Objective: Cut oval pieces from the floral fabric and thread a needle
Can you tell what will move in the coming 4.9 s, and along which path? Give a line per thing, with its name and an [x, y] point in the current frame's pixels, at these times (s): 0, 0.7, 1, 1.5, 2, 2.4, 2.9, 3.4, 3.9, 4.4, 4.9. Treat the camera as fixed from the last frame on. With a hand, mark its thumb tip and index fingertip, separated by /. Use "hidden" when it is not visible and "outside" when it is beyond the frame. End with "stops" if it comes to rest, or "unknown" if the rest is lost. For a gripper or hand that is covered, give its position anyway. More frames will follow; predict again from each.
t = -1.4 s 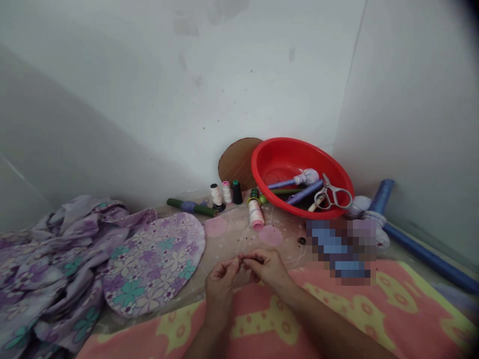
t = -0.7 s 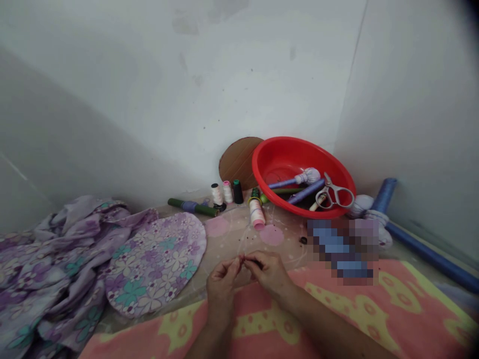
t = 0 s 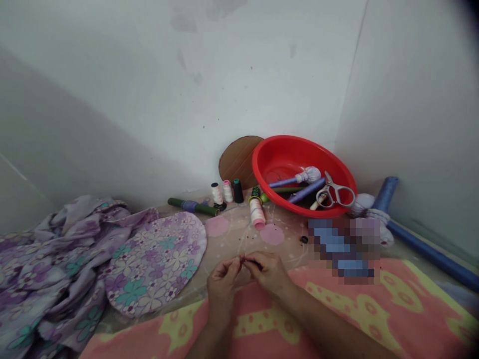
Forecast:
small blue needle threader: hidden hidden hidden hidden hidden hidden hidden [259, 278] [255, 276] [256, 277] [259, 292]
sewing needle with white thread: [241, 259] [241, 258] [241, 258] [241, 257] [242, 259] [240, 259] [244, 260] [247, 263] [246, 262] [245, 264] [253, 274]
left hand: [240, 259]/[241, 260] [241, 259]/[242, 258] [241, 259]/[242, 258] [240, 260]/[241, 258] [240, 261]/[243, 263] [242, 260]/[243, 263] [247, 260]/[244, 272] [249, 264]/[245, 273] [247, 262]/[243, 273] [245, 263]/[242, 273] [254, 272]/[250, 281]
right hand: [247, 263]/[240, 262] [247, 263]/[240, 263] [247, 265]/[239, 264] [247, 266]/[239, 266] [247, 266]/[239, 269] [246, 265]/[237, 260] [250, 260]/[247, 266] [255, 247]/[253, 256] [250, 255]/[253, 264] [248, 264]/[254, 274] [257, 248]/[260, 257]

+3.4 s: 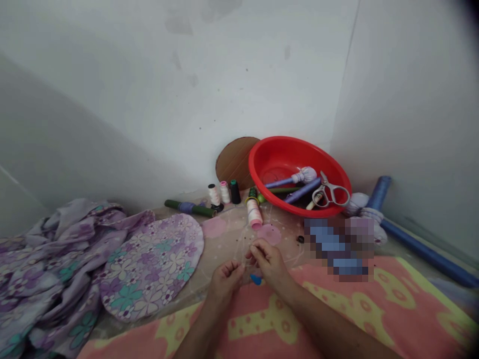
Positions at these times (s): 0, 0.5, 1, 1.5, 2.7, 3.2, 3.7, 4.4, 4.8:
small blue needle threader: [256, 279] [252, 277] [252, 278] [256, 293] hidden hidden hidden hidden hidden
sewing needle with white thread: [244, 264] [243, 263] [242, 265] [250, 275] [238, 266] [243, 271] [247, 263] hidden hidden
left hand: [246, 265]/[242, 275] [243, 263]/[240, 274] [242, 264]/[239, 274] [251, 272]/[247, 282] [231, 258]/[235, 266] [221, 254]/[223, 260] [220, 254]/[222, 273] [223, 257]/[223, 261] [190, 246]/[188, 247]
right hand: [252, 248]/[250, 256] [247, 256]/[250, 265] [245, 265]/[251, 275] [254, 249]/[257, 258] [240, 266]/[245, 273] [241, 263]/[246, 271] [248, 253]/[254, 263] [260, 241]/[264, 250] [275, 229]/[275, 237]

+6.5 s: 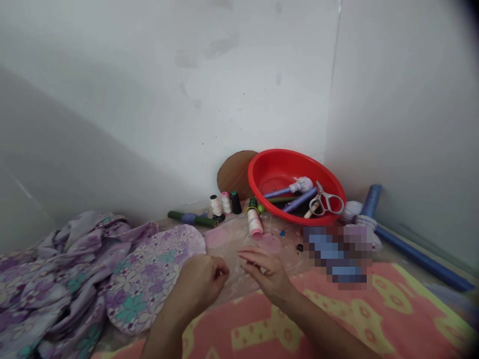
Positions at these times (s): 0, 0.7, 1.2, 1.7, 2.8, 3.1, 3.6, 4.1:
sewing needle with white thread: hidden [253, 251] [268, 237] [263, 220] [240, 227] [245, 221] [247, 219] [252, 212]
left hand: [222, 274]/[226, 282] [232, 260]/[230, 244] [257, 278]/[258, 278] [229, 247]/[231, 254] [223, 232]/[233, 230] [219, 232]/[228, 234] [208, 235]/[214, 238] [202, 240]/[206, 250]
right hand: [246, 266]/[237, 259] [256, 253]/[255, 260] [272, 238]/[271, 237] [267, 221]/[265, 218] [244, 228]/[242, 228] [248, 222]/[246, 223] [252, 220]/[249, 219] [257, 215]/[255, 213]

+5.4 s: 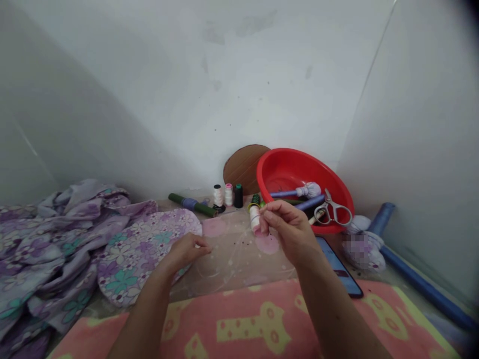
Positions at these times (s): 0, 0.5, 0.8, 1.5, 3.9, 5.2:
left hand: [210, 249]/[209, 254] [197, 249]/[202, 238] [231, 232]/[240, 221] [249, 210]/[247, 208] [198, 197]/[193, 199] unknown
right hand: [268, 214]/[265, 214] [291, 218]/[288, 217] [303, 215]/[300, 215] [289, 209]/[286, 211] [262, 227]/[267, 228] [275, 210]/[274, 215]

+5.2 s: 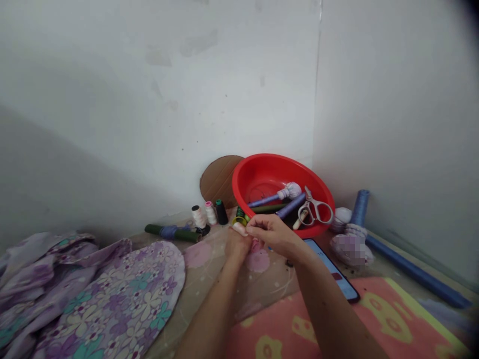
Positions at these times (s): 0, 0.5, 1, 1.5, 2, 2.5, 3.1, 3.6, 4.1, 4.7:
white thread spool with pink base: hidden [233, 228] [216, 229] [205, 231] [218, 238] [222, 244] stops
sewing needle with white thread: hidden hidden hidden hidden hidden hidden [275, 199] [272, 195] [271, 195] [254, 207]
right hand: [249, 230]/[249, 236] [260, 224]/[258, 227] [289, 222]/[283, 224] [291, 220]/[287, 223] [302, 226]/[300, 229] [291, 225]/[287, 227] [279, 202]/[277, 205] [278, 202]/[274, 204] [275, 202]/[274, 205] [258, 215]/[256, 218]

